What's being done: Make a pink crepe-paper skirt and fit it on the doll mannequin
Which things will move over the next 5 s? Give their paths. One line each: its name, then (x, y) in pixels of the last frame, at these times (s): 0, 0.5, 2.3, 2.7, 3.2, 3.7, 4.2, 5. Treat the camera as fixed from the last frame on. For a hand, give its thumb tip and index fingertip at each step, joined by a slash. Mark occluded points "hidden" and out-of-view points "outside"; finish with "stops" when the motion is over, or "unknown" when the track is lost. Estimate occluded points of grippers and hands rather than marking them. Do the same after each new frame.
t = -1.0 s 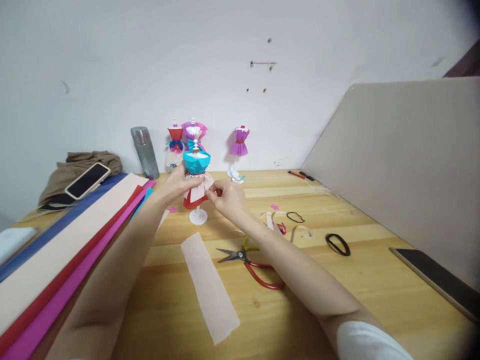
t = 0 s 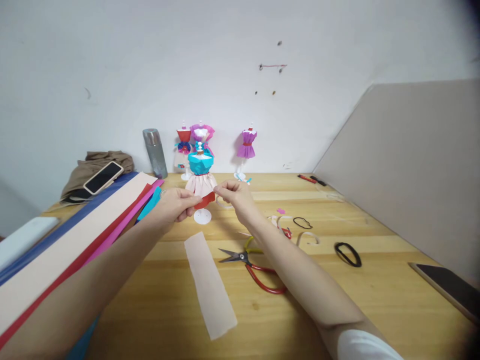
left hand: (205, 197)/(192, 210) (201, 193)/(194, 207) (203, 194)/(199, 199) (202, 193)/(198, 206) (203, 193)/(202, 203) (201, 189)/(197, 207) stops
right hand: (214, 187)/(218, 195) (214, 186)/(225, 199) (212, 190)/(214, 196) (212, 194)/(204, 187) (209, 188)/(202, 188) (222, 167)/(216, 164) (193, 148)/(194, 151) (194, 146)/(200, 152)

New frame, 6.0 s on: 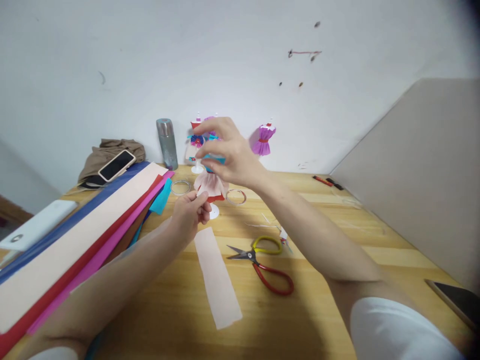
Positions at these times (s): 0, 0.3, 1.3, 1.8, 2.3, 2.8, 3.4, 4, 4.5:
right hand: (200, 156)/(196, 159) (203, 174)/(208, 183) (203, 176)/(207, 181) (203, 176)/(210, 181) (204, 172)/(206, 179) (206, 171)/(207, 178) (211, 173)/(210, 179) (208, 173)/(209, 180) (206, 174)/(209, 179)

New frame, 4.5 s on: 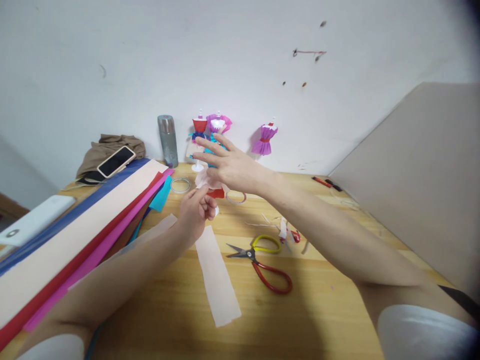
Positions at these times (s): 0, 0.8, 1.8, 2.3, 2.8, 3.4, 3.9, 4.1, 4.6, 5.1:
left hand: (210, 184)/(210, 195) (215, 186)/(211, 198) (216, 181)/(212, 193) (208, 184)/(212, 196) (204, 180)/(195, 199) (213, 181)/(212, 193) (213, 186)/(208, 197) stops
right hand: (208, 173)/(210, 177) (210, 170)/(214, 178) (213, 170)/(212, 172) (215, 169)/(213, 173) (232, 169)/(227, 174) (217, 190)/(217, 192) (220, 190)/(218, 195) (219, 192)/(214, 194) (218, 193)/(209, 191) (217, 193)/(208, 189)

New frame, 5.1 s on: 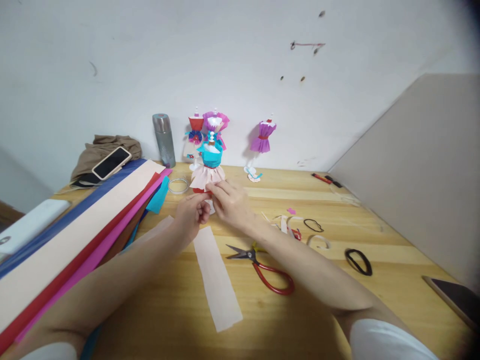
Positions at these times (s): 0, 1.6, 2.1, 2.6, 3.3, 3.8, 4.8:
left hand: (210, 192)/(207, 201) (178, 137)/(169, 168) (240, 168)/(201, 206) (170, 126)/(158, 173) (136, 109)/(144, 158) (170, 141)/(156, 165) (242, 189)/(214, 213)
right hand: (214, 194)/(205, 190) (165, 255)/(159, 251) (231, 211)/(229, 217) (215, 132)/(205, 131) (202, 135)/(216, 138) (203, 131)/(218, 140) (278, 173)/(269, 175)

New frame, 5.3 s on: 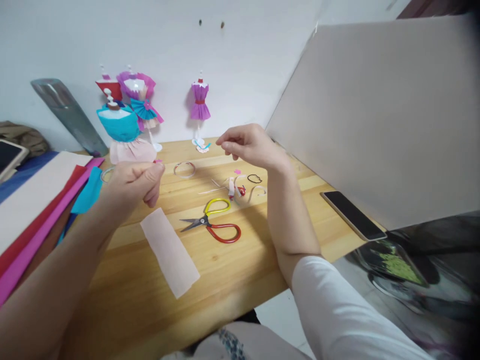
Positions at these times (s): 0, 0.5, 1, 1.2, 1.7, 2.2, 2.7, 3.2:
doll mannequin with teal top and pink skirt: (129, 146) (129, 146) (129, 146) (129, 146) (129, 146) (129, 146) (129, 146) (138, 154)
short wide pale pink crepe-paper strip: (169, 252) (169, 252) (169, 252) (169, 252) (167, 285) (142, 256) stops
left hand: (167, 167)/(149, 198) (187, 176)/(210, 185) (140, 162)/(122, 193) (125, 151)/(113, 200) (206, 276)/(177, 253) (137, 199)/(113, 213) (99, 169)/(94, 176) (147, 179)/(148, 177)
right hand: (225, 147)/(220, 151) (176, 160)/(161, 155) (220, 131)/(212, 134) (207, 158)/(201, 162) unknown

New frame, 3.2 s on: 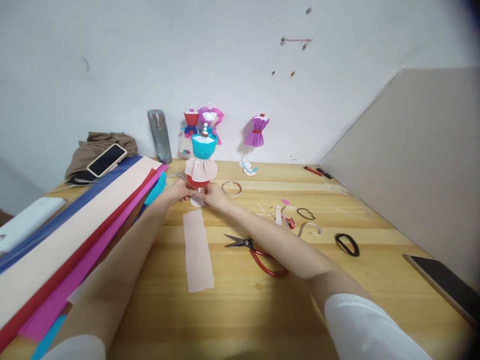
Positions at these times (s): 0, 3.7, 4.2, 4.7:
doll mannequin with teal top and pink skirt: (202, 165) (246, 168) (244, 169) (242, 170)
left hand: (200, 187)/(199, 185) (244, 195)/(234, 195) (241, 198)/(233, 195) (240, 199)/(233, 197)
right hand: (195, 193)/(196, 193) (270, 164)/(259, 163) (265, 168)/(254, 169) (257, 171)/(246, 164)

